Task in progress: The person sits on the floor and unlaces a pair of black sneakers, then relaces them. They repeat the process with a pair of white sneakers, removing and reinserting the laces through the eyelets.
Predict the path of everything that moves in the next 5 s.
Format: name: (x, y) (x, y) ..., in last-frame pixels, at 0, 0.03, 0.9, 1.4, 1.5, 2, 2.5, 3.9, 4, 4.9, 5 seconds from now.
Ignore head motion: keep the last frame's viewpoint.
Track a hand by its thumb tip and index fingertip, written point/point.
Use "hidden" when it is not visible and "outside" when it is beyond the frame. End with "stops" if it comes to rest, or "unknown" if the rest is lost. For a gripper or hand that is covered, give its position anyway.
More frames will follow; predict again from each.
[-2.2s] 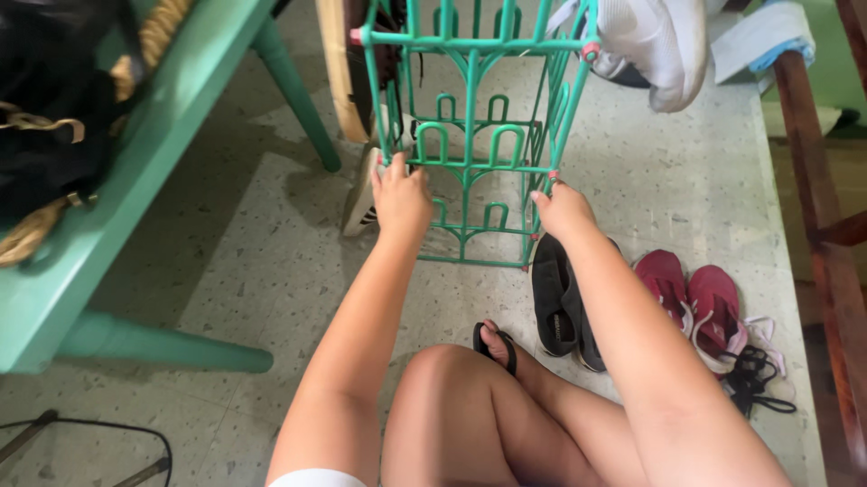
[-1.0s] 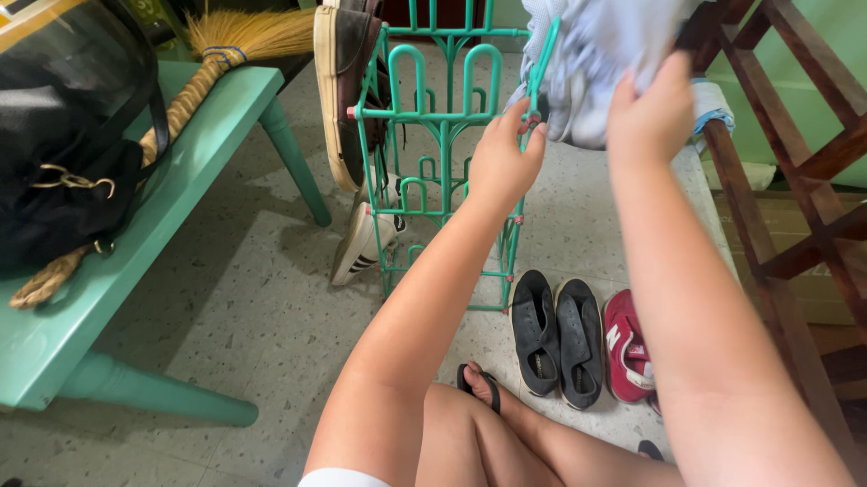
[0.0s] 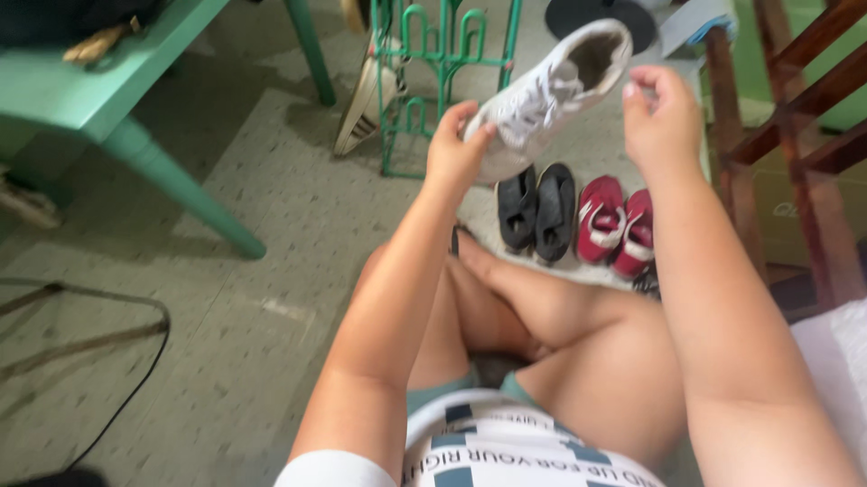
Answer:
white sneaker: (545, 97) (545, 94) (514, 174) (507, 227) (502, 241) (481, 275) (475, 277) (475, 281) stops
white shoelace: (538, 103) (538, 103) (538, 103) (516, 221) (513, 234) (489, 260) (481, 259) (483, 264) stops
left hand: (492, 128)/(475, 104) (490, 124)/(472, 99) (485, 146)/(465, 102) (510, 236)/(492, 211) (510, 252)/(492, 228) (480, 274)/(478, 267) stops
right hand: (627, 91)/(632, 77) (625, 91)/(629, 77) (560, 158)/(547, 145) (531, 235)/(531, 231) (523, 247)/(523, 243) (497, 277)/(503, 272) (490, 269)/(490, 266) (491, 269)/(492, 268) (490, 274)/(490, 269) (493, 278)/(490, 280) (495, 278)/(492, 279)

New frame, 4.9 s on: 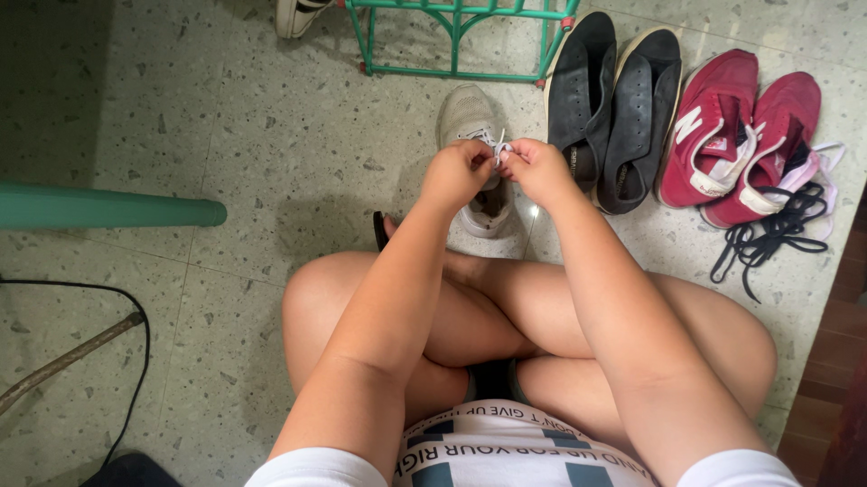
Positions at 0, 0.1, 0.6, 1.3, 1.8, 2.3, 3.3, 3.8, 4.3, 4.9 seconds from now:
left hand: (491, 164)/(486, 157) (492, 165)/(486, 159) (487, 162)/(482, 158) (487, 165)/(480, 161) (483, 164)/(475, 162) (481, 163)/(476, 164) (479, 157)/(470, 155) (481, 158)/(472, 153) (481, 159)/(473, 157) (465, 157)/(454, 153)
right hand: (504, 155)/(499, 156) (508, 152)/(502, 152) (495, 165)/(500, 157) (496, 166)/(500, 155) (504, 159)/(505, 152) (490, 166)/(491, 155) (520, 140)/(513, 144) (498, 162)/(499, 157) (491, 163)/(491, 148) (525, 132)/(532, 133)

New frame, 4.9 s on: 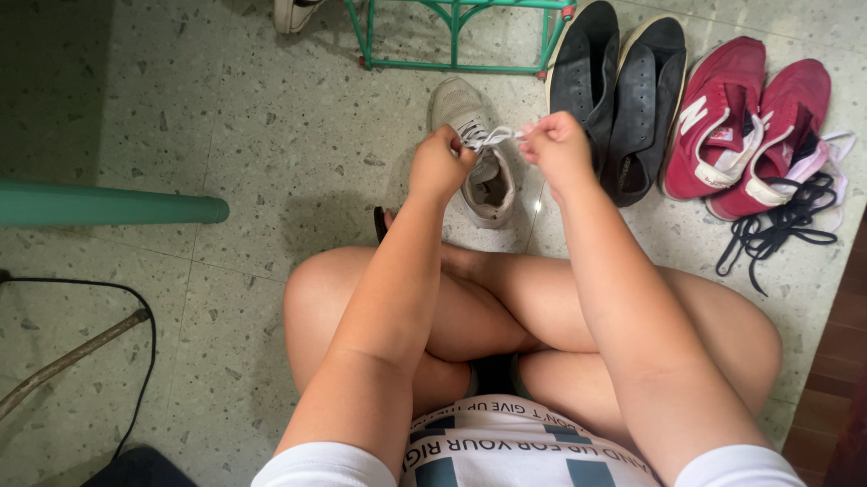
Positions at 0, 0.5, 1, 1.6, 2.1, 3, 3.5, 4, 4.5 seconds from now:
white sneaker: (474, 152) (474, 152) (474, 162) (478, 158) (478, 144) (483, 124) (470, 132) (496, 123) (482, 131)
white shoelace: (488, 137) (488, 144) (496, 142) (483, 150) (488, 134) (483, 128) (475, 124) (495, 123) (486, 121)
left hand: (466, 151)/(455, 147) (480, 147)/(472, 146) (490, 150)/(477, 144) (474, 166)/(432, 135) (449, 158)/(438, 129) (436, 136)/(430, 139) (486, 151)/(493, 132) (409, 126)/(409, 121) (459, 150)/(445, 114)
right hand: (527, 126)/(534, 127) (495, 168)/(494, 133) (529, 134)/(522, 134) (499, 173)/(510, 141) (511, 151)/(515, 145) (514, 145)/(524, 144) (504, 150)/(510, 147) (525, 141)/(533, 144) (516, 140)/(523, 141)

